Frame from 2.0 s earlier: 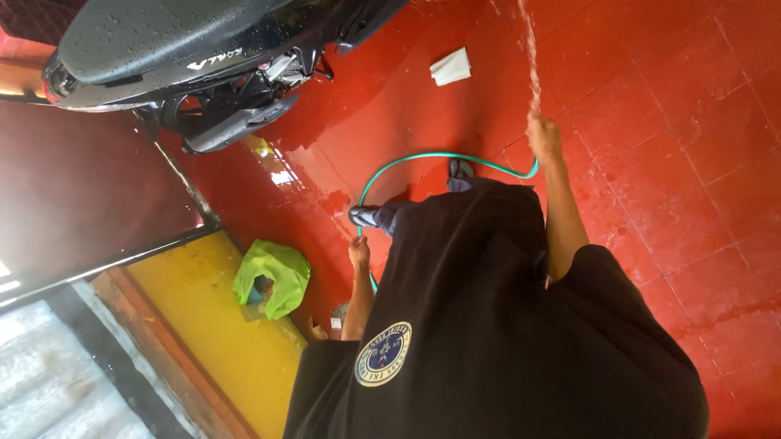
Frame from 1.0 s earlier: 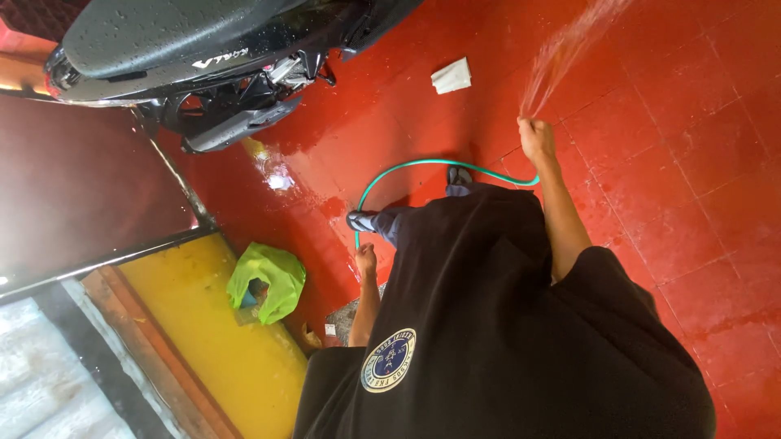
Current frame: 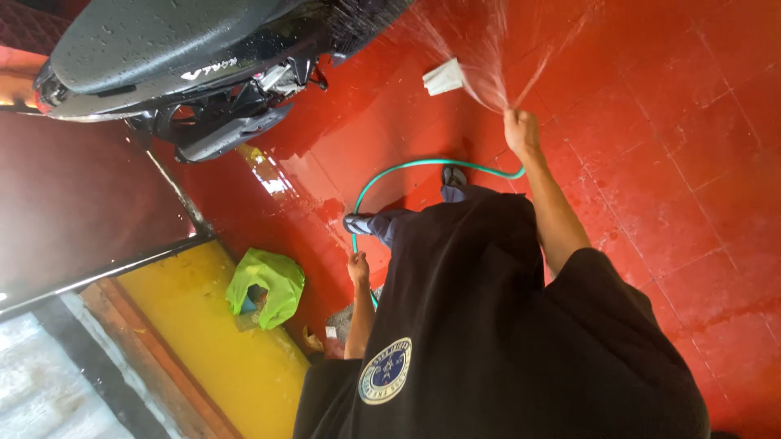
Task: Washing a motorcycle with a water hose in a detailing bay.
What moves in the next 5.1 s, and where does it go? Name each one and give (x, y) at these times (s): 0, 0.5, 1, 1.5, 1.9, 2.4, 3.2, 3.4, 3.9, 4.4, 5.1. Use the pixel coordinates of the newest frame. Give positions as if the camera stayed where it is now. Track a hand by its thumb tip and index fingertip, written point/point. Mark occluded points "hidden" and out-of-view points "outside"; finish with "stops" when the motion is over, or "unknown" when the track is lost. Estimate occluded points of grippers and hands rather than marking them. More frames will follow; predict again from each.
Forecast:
green water hose: (433, 161) (426, 164) (431, 162) (421, 164) (424, 168) (412, 163) (419, 163) (421, 161) stops
left hand: (363, 244)/(360, 243) (362, 248)/(358, 246) (357, 245)/(354, 245) (351, 237)/(343, 237) (352, 227)/(347, 226) (354, 229)/(347, 226) (364, 231)/(358, 229) (367, 236)/(359, 235) (367, 237)/(348, 237) stops
right hand: (510, 109)/(506, 125) (554, 100)/(538, 113) (521, 103)/(511, 118) (512, 105)/(507, 124) (510, 92)/(499, 116) (492, 72)/(484, 105) (532, 104)/(513, 116) (520, 110)/(508, 121) (505, 114)/(500, 130) (528, 119)/(517, 139) (515, 124)/(509, 140)

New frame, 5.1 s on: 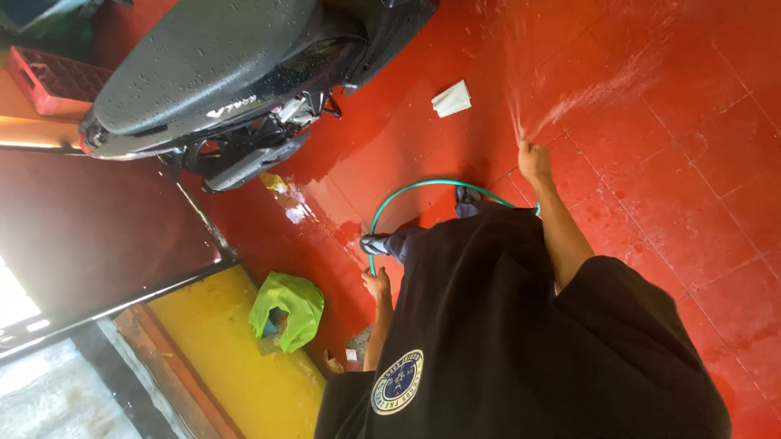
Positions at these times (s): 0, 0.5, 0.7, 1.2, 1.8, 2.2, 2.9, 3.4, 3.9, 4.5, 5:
green water hose: (439, 182) (446, 177) (443, 179) (435, 171) (373, 183) (369, 186) (371, 188) (373, 190) (381, 190) (391, 187) (411, 181)
left hand: (383, 260)/(367, 263) (373, 240)/(356, 241) (365, 219)/(349, 217) (376, 256)/(361, 257) (335, 273)/(321, 275) (304, 276)/(293, 278) (334, 295)/(329, 300) (322, 274)/(314, 278) (330, 283)/(326, 287) stops
right hand: (527, 139)/(522, 155) (538, 128)/(528, 141) (540, 126)/(527, 140) (532, 90)/(520, 118) (437, 103)/(425, 128) (397, 100)/(395, 127) (396, 91)/(396, 121) (404, 80)/(401, 106) (434, 76)/(424, 103) (447, 96)/(438, 118) (500, 97)/(484, 109)

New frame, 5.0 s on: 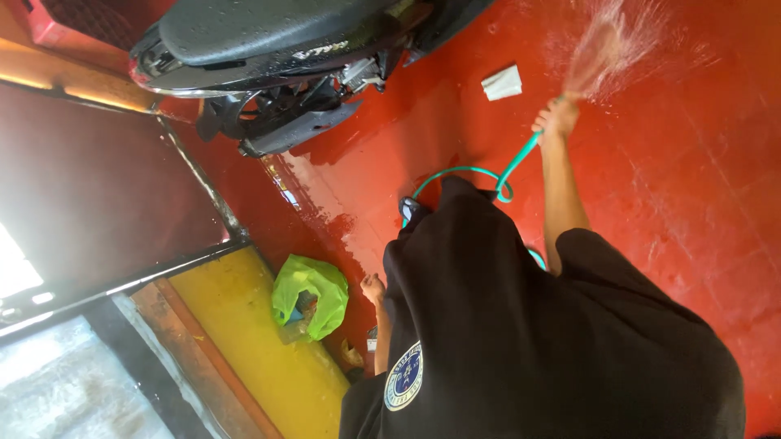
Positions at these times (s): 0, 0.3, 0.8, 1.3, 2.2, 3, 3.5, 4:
green water hose: (467, 168) (477, 170) (476, 166) (469, 161) (456, 157) (442, 161) (383, 165) (377, 173)
left hand: (375, 266)/(367, 269) (373, 267)/(366, 270) (373, 271)/(367, 273) (382, 276)/(380, 278) (385, 262)/(381, 267) (367, 251)/(362, 255) (368, 258)/(367, 260) (369, 251)/(367, 253)
right hand: (578, 90)/(555, 100) (542, 103)/(524, 124) (525, 109)/(515, 127) (490, 91)/(480, 110) (494, 77)/(491, 102) (470, 102)/(476, 121) (368, 145)/(385, 158) (367, 157)/(393, 170)

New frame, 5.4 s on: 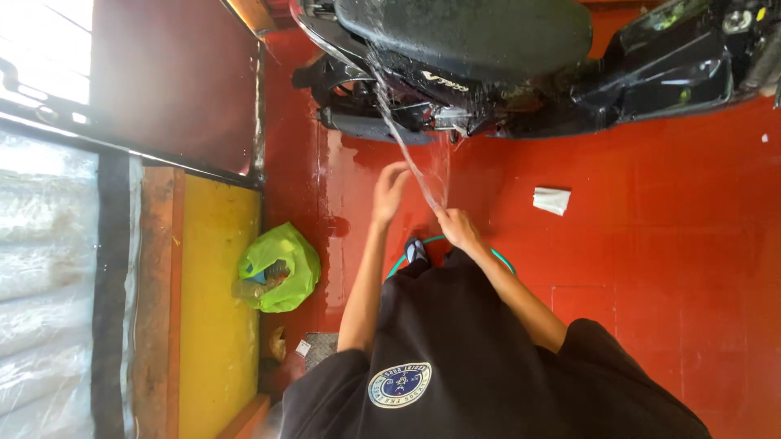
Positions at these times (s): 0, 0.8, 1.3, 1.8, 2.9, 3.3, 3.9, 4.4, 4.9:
green water hose: (434, 238) (461, 255) (473, 252) (439, 245) (446, 244) (446, 247) (442, 242) stops
left hand: (410, 171)/(409, 163) (444, 161)/(472, 172) (497, 211)/(495, 214) (321, 298)/(326, 297) (389, 334)/(390, 336) (396, 266)/(392, 267) (392, 311)/(389, 321) (391, 304)/(389, 308) (392, 297)/(391, 300)
right hand: (436, 209)/(441, 229) (482, 170)/(478, 160) (538, 168)/(525, 198) (535, 234)/(526, 258) (546, 225)/(538, 242) (531, 229)/(526, 246) (512, 219)/(508, 235) (517, 228)/(512, 244) (516, 232)/(510, 244)

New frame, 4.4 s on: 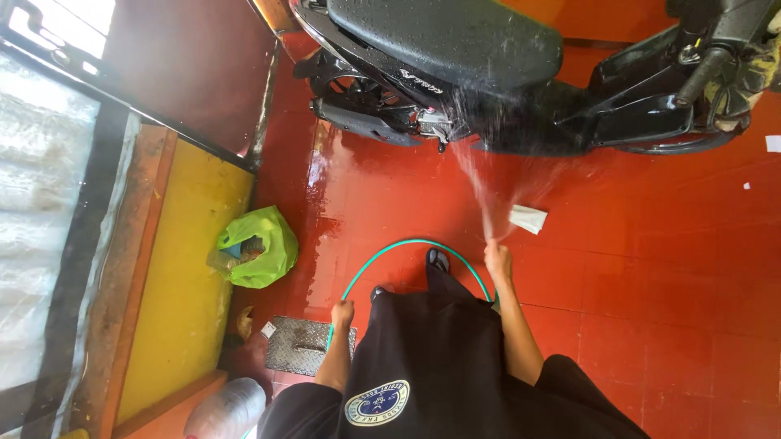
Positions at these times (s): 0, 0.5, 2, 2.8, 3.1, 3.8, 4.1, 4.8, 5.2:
green water hose: (415, 240) (414, 238) (410, 239) (404, 236) (400, 235) (401, 243) (416, 240) (443, 239) (452, 240)
left hand: (354, 296)/(352, 300) (356, 290)/(356, 293) (356, 302)/(356, 304) (344, 323)/(347, 326) (341, 308)/(344, 313) (441, 204)/(443, 203) (478, 177)/(483, 175) (452, 168)/(451, 164) (463, 164)/(464, 158)
right hand: (490, 238)/(484, 254) (489, 242)/(481, 254) (478, 239)/(473, 256) (469, 222)/(468, 243) (459, 233)/(458, 253) (486, 222)/(483, 241) (497, 222)/(496, 240) (509, 197)/(508, 216) (520, 185)/(517, 207)

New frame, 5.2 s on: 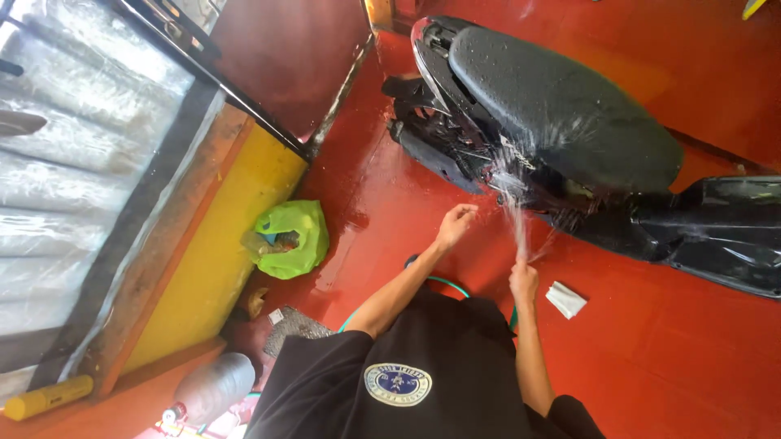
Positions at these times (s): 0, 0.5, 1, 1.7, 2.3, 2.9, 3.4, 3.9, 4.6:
green water hose: (439, 279) (384, 281) (432, 267) (424, 257) (398, 273) (449, 260) (486, 293) (488, 291) (481, 271)
left hand: (474, 212)/(477, 207) (482, 211)/(486, 206) (471, 222)/(476, 217) (355, 301)/(350, 305) (375, 301)/(374, 300) (363, 297)/(359, 297) (431, 264)/(428, 259) (387, 277)/(383, 277) (382, 287)/(377, 288)
right hand: (522, 251)/(512, 271) (510, 245)/(502, 261) (504, 248)/(495, 263) (491, 240)/(485, 257) (511, 255)/(504, 274) (533, 326)/(526, 333) (570, 364)/(550, 362) (572, 348)/(551, 354) (592, 313)/(573, 318)

